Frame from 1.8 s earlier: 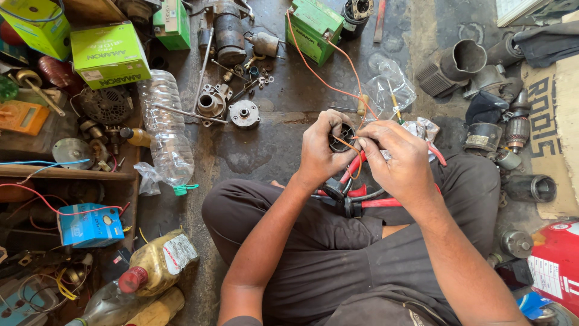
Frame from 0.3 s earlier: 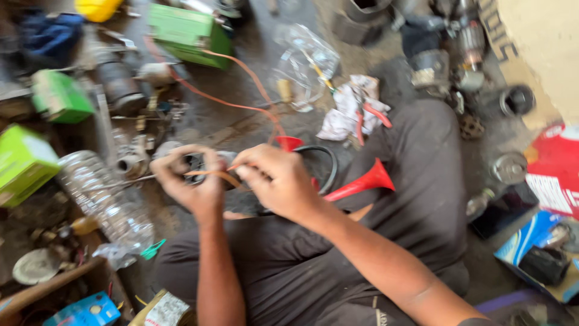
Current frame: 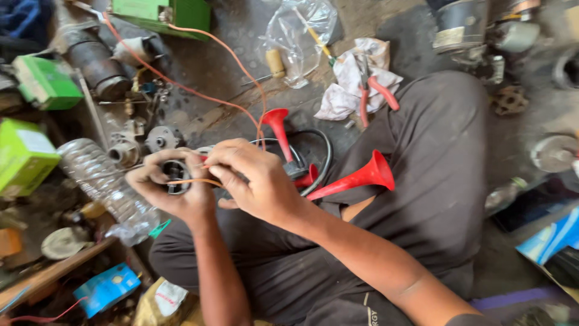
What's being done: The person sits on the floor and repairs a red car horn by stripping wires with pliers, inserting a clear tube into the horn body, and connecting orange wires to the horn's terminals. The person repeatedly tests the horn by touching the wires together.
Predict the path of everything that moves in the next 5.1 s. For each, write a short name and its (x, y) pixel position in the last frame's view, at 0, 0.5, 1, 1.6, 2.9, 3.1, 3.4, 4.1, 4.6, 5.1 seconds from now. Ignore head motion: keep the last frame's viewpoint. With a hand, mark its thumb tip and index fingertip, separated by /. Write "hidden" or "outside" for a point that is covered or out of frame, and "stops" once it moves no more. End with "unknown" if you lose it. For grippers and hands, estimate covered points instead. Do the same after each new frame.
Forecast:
red cylindrical horn compressor: (175, 176) (189, 189) (192, 191) (188, 191) (119, 226) (130, 221) (133, 212) (160, 188) (181, 164) (182, 146)
reddish-orange wire: (204, 96) (195, 110) (197, 111) (202, 113) (167, 125) stops
orange wire: (263, 98) (245, 108) (249, 111) (250, 117) (219, 123) (223, 119) (229, 117) (239, 64) stops
red horn trumpet set: (321, 179) (321, 179) (321, 179) (321, 179) (287, 197) (283, 208) (205, 266) stops
clear horn tubes: hidden hidden hidden hidden (214, 196) (214, 196) (214, 196) (214, 196) (208, 188) (203, 186)
left hand: (194, 154)/(162, 179) (214, 166)/(176, 190) (217, 170)/(181, 193) (210, 172)/(174, 193) (121, 204)/(107, 229) (130, 196)/(113, 220) (137, 190)/(120, 210) (116, 181)/(111, 185) (138, 154)/(153, 152) (174, 140)/(182, 137)
right hand: (213, 171)/(211, 163) (215, 179)/(214, 170) (219, 184)/(214, 174) (229, 168)/(225, 162) (308, 208)/(304, 205) (300, 224)/(299, 204) (226, 230)/(214, 204) (279, 151)/(277, 139) (210, 180)/(211, 171) (202, 175)/(211, 171)

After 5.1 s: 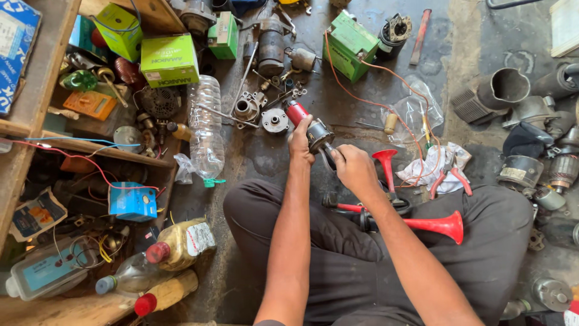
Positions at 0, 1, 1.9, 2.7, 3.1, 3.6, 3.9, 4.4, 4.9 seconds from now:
red cylindrical horn compressor: (308, 124) (292, 122) (311, 115) (299, 110) (309, 111) stops
red horn trumpet set: (394, 213) (380, 205) (373, 203) stops
left hand: (308, 116)/(310, 119) (290, 114)/(293, 119) (312, 110)/(317, 112) (303, 108)/(303, 106) (315, 109)/(314, 108) (317, 111)/(316, 108) stops
right hand: (334, 151)/(338, 153) (363, 171)/(361, 173) (333, 150)/(338, 148) (338, 147)/(343, 143) (336, 150)/(340, 146) (335, 149)/(340, 147) (338, 149)/(343, 147) stops

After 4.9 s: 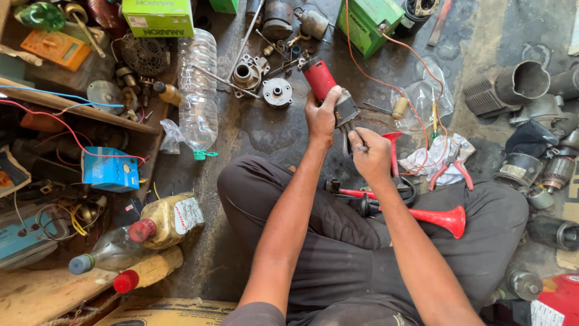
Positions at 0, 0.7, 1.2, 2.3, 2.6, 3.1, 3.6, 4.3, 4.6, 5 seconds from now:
red cylindrical horn compressor: (327, 88) (323, 89) (322, 90) (326, 92) (334, 95) (328, 95) (344, 113) (362, 137) (374, 137) (393, 140)
reddish-orange wire: (389, 85) (389, 85) (389, 85) (389, 85) (389, 85) (389, 85) (389, 85) (397, 90) (402, 112) (418, 89)
orange wire: (442, 88) (442, 88) (442, 88) (442, 88) (442, 88) (442, 88) (442, 88) (454, 88) (436, 104) (458, 118)
clear horn tubes: (349, 139) (357, 137) (359, 135) (361, 136) (365, 140) (366, 139) (391, 166) (391, 166) (391, 166) hidden
left hand: (335, 90)/(331, 86) (326, 90)/(328, 78) (325, 91)/(327, 82) (330, 95)/(331, 83) (336, 99)/(337, 86) (332, 99)/(333, 85) (356, 120)/(352, 104) (381, 142)/(373, 126) (396, 145)/(381, 127) (402, 156)/(398, 117)
right hand: (351, 133)/(355, 130) (376, 126)/(373, 125) (368, 129)/(367, 128) (362, 131)/(360, 131) (363, 126)/(360, 126) (360, 136)/(354, 138) (405, 145)/(402, 137) (442, 164)/(445, 165) (503, 138)/(512, 122) (483, 159)/(484, 145)

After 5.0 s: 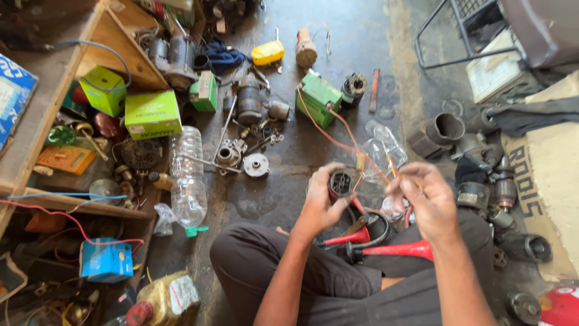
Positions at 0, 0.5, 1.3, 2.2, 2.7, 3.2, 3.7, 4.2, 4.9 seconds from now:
red cylindrical horn compressor: (340, 185) (333, 192) (330, 196) (338, 200) (340, 203) (345, 207) (351, 208) (352, 208) (345, 207)
reddish-orange wire: (339, 145) (335, 157) (351, 152) (347, 149) (342, 150) (338, 146) (327, 145) (323, 146) (328, 154)
orange wire: (360, 158) (367, 155) (373, 159) (366, 155) (361, 151) (359, 147) (346, 144) (347, 143) (354, 150)
left hand: (351, 196)/(338, 167) (349, 196)/(341, 182) (348, 201)/(341, 188) (356, 207)/(350, 195) (361, 211)/(350, 195) (362, 218)/(355, 199) (371, 227)/(358, 194) (371, 228)/(357, 195) (358, 221)/(355, 196)
right hand: (407, 185)/(405, 175) (401, 206)/(397, 200) (420, 217)/(420, 206) (409, 214)/(411, 209) (381, 210)/(380, 200) (376, 201)/(365, 188) (369, 193)/(357, 185) (363, 195)/(354, 192) (361, 197)/(353, 188)

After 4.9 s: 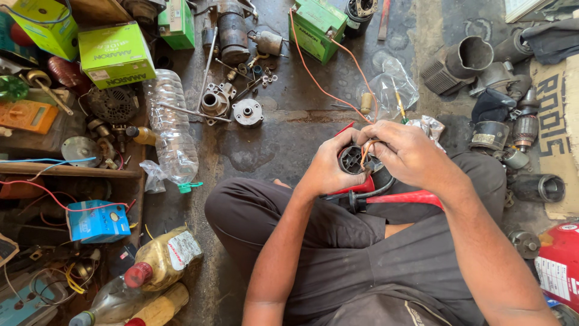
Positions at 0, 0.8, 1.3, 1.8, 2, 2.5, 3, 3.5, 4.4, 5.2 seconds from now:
red cylindrical horn compressor: (353, 159) (351, 156) (352, 154) (349, 159) (350, 162) (358, 164) (339, 147) (359, 166) stops
reddish-orange wire: (335, 98) (335, 98) (333, 91) (332, 93) (332, 92) (332, 96) (316, 107) (322, 106) (338, 97) (343, 99)
orange wire: (373, 93) (376, 92) (376, 90) (379, 91) (379, 91) (378, 92) (365, 97) (364, 96) (374, 98) (372, 105)
left hand: (367, 174)/(364, 147) (375, 163)/(364, 145) (377, 158)/(364, 140) (356, 155)/(362, 145) (344, 149)/(360, 147) (348, 130)/(370, 147) (314, 126)/(343, 133) (346, 132)/(366, 144) (349, 149)/(363, 155) (355, 153)/(366, 155)
right hand: (373, 148)/(363, 138) (380, 146)/(377, 135) (382, 147)/(381, 135) (376, 153)/(368, 144) (371, 154)/(364, 144) (376, 151)/(370, 142) (372, 168)/(368, 142) (359, 189)/(360, 152) (377, 153)/(382, 147) (368, 160)/(378, 156)

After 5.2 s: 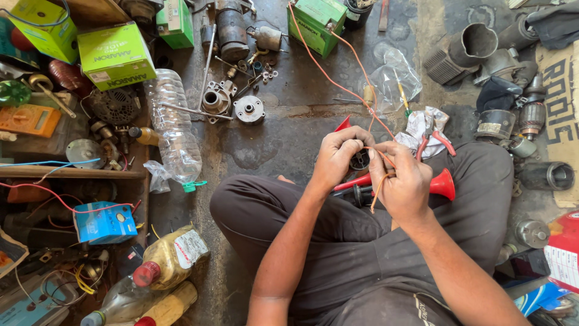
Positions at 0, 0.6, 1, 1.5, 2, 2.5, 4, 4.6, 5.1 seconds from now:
red cylindrical horn compressor: (360, 158) (354, 154) (350, 152) (357, 156) (356, 158) (357, 160) (354, 161) stops
reddish-orange wire: (344, 90) (329, 97) stops
orange wire: (373, 95) (368, 100) (380, 112) (393, 108) (391, 109) stops
left hand: (357, 145)/(369, 147) (362, 144)/(365, 143) (355, 141)/(358, 142) (360, 144)/(365, 145) (359, 145)/(364, 146) (359, 147)/(364, 148) (356, 147)/(359, 149) stops
right hand: (371, 151)/(380, 146) (374, 152)/(380, 139) (491, 140)/(502, 116) (378, 173)/(375, 162) (375, 171)/(371, 162) (377, 171)/(374, 162) (367, 174)/(365, 164) (366, 173)/(363, 163) (370, 173)/(369, 164)

